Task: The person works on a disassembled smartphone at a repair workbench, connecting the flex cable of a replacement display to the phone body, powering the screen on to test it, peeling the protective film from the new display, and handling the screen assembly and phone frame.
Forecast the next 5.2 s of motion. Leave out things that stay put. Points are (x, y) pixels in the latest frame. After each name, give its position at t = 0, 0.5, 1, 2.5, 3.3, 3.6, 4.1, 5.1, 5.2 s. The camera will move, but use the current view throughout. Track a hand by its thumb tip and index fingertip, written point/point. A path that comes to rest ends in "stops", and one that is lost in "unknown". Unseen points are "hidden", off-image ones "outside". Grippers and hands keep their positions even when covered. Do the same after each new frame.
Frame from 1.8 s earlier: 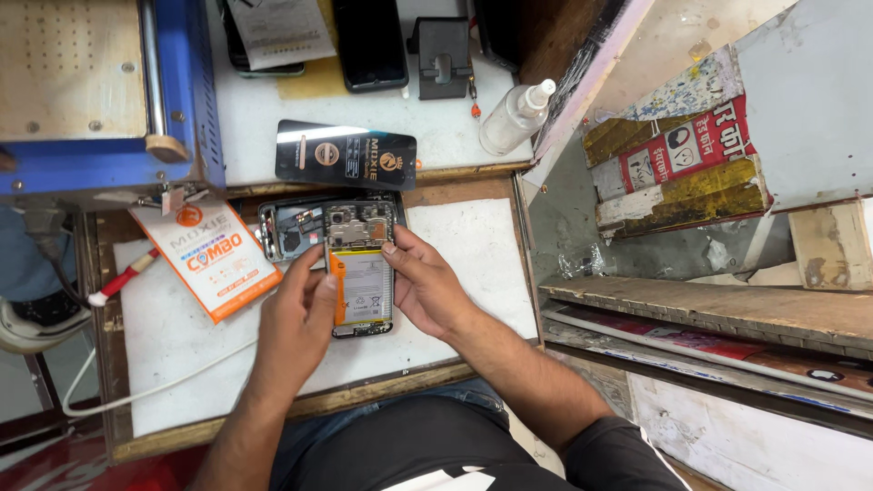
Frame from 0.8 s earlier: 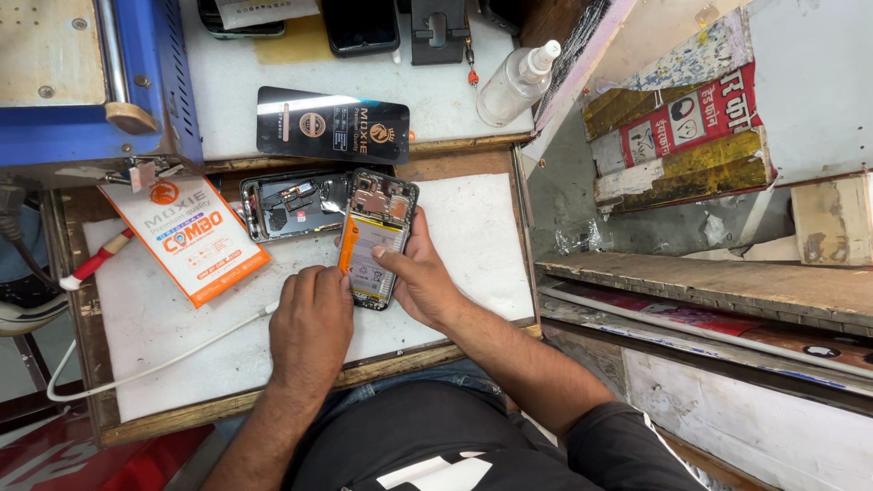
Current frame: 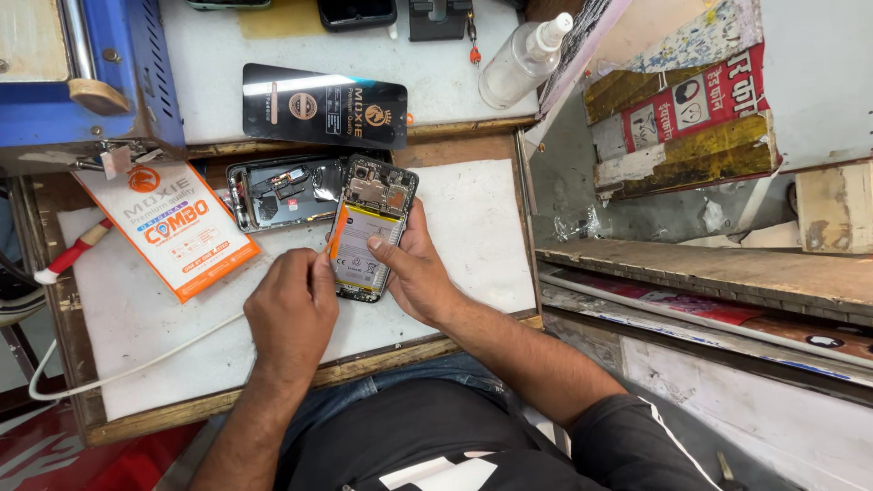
left hand: (328, 258)/(317, 264) (331, 229)/(321, 233) (334, 226)/(324, 222) (329, 253)/(314, 224) (333, 241)/(321, 232) (329, 248)/(316, 234) (326, 246)/(314, 230) (331, 270)/(322, 264) (334, 274)/(328, 263)
right hand: (371, 240)/(380, 195) (370, 241)/(380, 196) (372, 240)/(380, 197) (389, 229)/(374, 192) stops

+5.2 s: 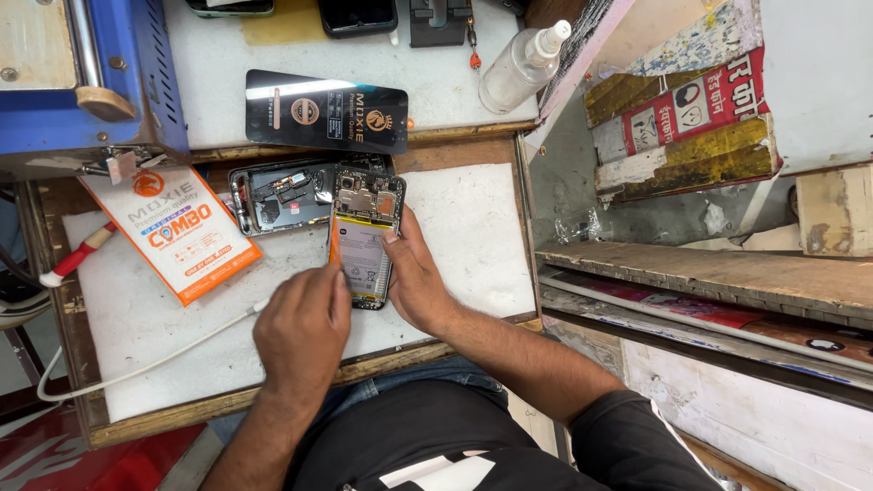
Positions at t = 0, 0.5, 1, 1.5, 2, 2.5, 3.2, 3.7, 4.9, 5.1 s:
opened smartphone body with exposed battery and orange pull tab: (364, 240) (363, 241) (363, 241) (360, 255) (356, 255) (356, 257) (361, 248) (363, 254) (405, 279) (413, 254)
left hand: (337, 279)/(331, 267) (335, 272)/(323, 265) (326, 268)/(317, 267) (332, 262)/(319, 258) (317, 261)/(307, 262) (327, 271)/(318, 271) (333, 275)/(318, 272) (327, 288)/(321, 274) (380, 298)/(378, 287) (412, 294)/(410, 278)
right hand: (390, 234)/(378, 201) (391, 235)/(380, 202) (392, 238)/(381, 203) (385, 254)/(374, 218) (382, 253)/(370, 218) (381, 261)/(370, 226) (386, 248)/(372, 217) (387, 239)/(372, 206) (466, 192)/(398, 174) (479, 204)/(421, 172)

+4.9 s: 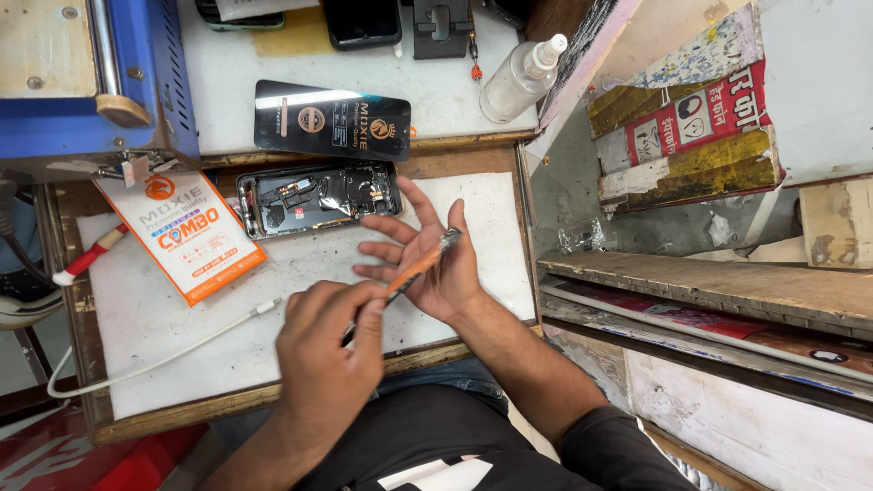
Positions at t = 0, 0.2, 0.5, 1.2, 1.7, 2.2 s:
opened smartphone body with exposed battery and orange pull tab: (404, 282) (413, 259) stops
left hand: (379, 301)/(377, 290) (411, 298)/(409, 282) (400, 287)/(398, 270) (375, 279)/(372, 270) (378, 276)/(371, 273) (376, 270)/(369, 272)
right hand: (466, 199)/(400, 182) (479, 211)/(422, 180) (482, 206)/(417, 173) (478, 228)/(420, 187) stops

